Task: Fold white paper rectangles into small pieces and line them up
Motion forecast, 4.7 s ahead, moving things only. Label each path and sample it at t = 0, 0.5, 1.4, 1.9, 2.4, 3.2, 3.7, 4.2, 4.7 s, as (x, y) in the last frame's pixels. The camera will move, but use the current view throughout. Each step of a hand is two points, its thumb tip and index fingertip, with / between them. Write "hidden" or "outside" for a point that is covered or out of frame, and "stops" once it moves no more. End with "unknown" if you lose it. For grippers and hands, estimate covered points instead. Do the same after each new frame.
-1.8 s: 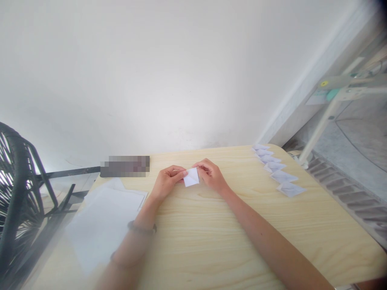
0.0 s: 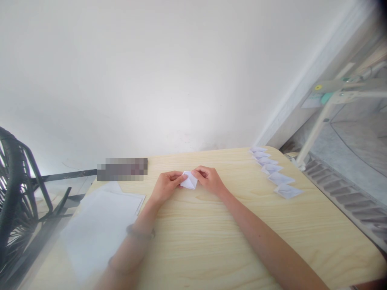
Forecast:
left hand: (188, 177)/(189, 176) (191, 181)/(191, 179) (187, 179)/(192, 184) (190, 182)/(188, 178) (190, 185)/(189, 184) (190, 184)/(189, 183) (191, 183)/(191, 181) (188, 179)/(189, 173) (188, 182)/(189, 175)

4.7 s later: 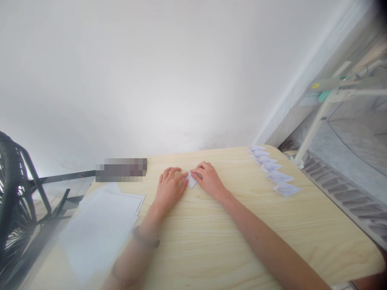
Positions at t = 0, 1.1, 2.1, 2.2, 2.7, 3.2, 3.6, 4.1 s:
right hand: (193, 174)/(191, 173) (197, 176)/(193, 172) (196, 175)/(189, 172) (196, 175)/(190, 170) (198, 173)/(197, 176) (200, 175)/(200, 179) (202, 176)/(201, 180) (200, 178)/(195, 174)

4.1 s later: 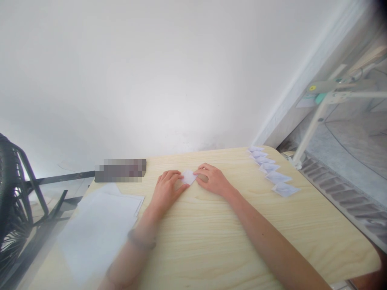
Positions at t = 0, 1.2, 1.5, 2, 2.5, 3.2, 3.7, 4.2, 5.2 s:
left hand: (187, 185)/(185, 179) (187, 185)/(187, 176) (187, 185)/(187, 176) (188, 183)/(187, 177) (188, 184)/(189, 178) (187, 180)/(189, 173) stops
right hand: (199, 179)/(194, 175) (195, 181)/(192, 176) (195, 181)/(193, 177) (196, 181)/(191, 176) (197, 179)/(192, 178) (196, 176)/(192, 173) (196, 178)/(193, 177) (195, 174)/(196, 174) (193, 178)/(197, 183)

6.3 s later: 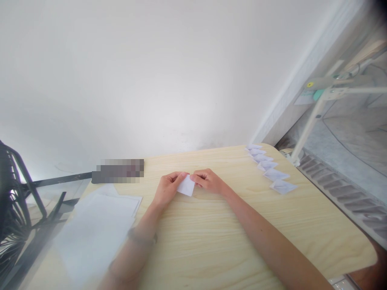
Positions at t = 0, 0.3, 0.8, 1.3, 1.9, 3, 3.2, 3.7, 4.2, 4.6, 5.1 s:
small folded white paper: (186, 185) (188, 177) (187, 185) (188, 177) (188, 182) (187, 187) (187, 184) (187, 187) (186, 187) (185, 189) (188, 180)
left hand: (186, 175)/(190, 176) (187, 175)/(193, 177) (185, 175)/(189, 174) (188, 178)/(192, 175) (189, 182)/(191, 184) (187, 178)/(189, 182) (186, 176)/(189, 177) (188, 181)/(188, 180) (186, 180)/(187, 181) (188, 182)/(188, 180) (186, 177)/(189, 173)

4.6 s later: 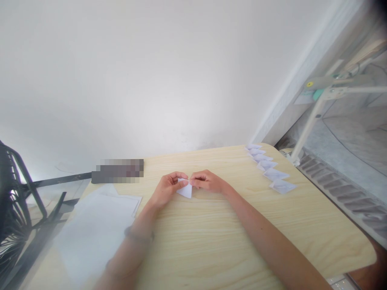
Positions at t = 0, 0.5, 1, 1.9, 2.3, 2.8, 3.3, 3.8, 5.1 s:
small folded white paper: (185, 188) (188, 180) (188, 178) (187, 174) (190, 181) (187, 175) (185, 175) (188, 171) (187, 173)
left hand: (188, 182)/(188, 179) (185, 177)/(189, 173) (185, 178)/(188, 174) (179, 172)/(183, 174) (184, 176)/(183, 179) (187, 178)/(187, 172) (187, 180)/(185, 169) (186, 179)/(183, 167) (184, 177)/(184, 174)
right hand: (192, 184)/(197, 189) (195, 175)/(199, 182) (194, 172)/(198, 182) (194, 174)/(200, 182) (194, 176)/(203, 183) (195, 172)/(201, 182) (194, 178)/(200, 184) (193, 176)/(196, 183) (195, 171)/(194, 169)

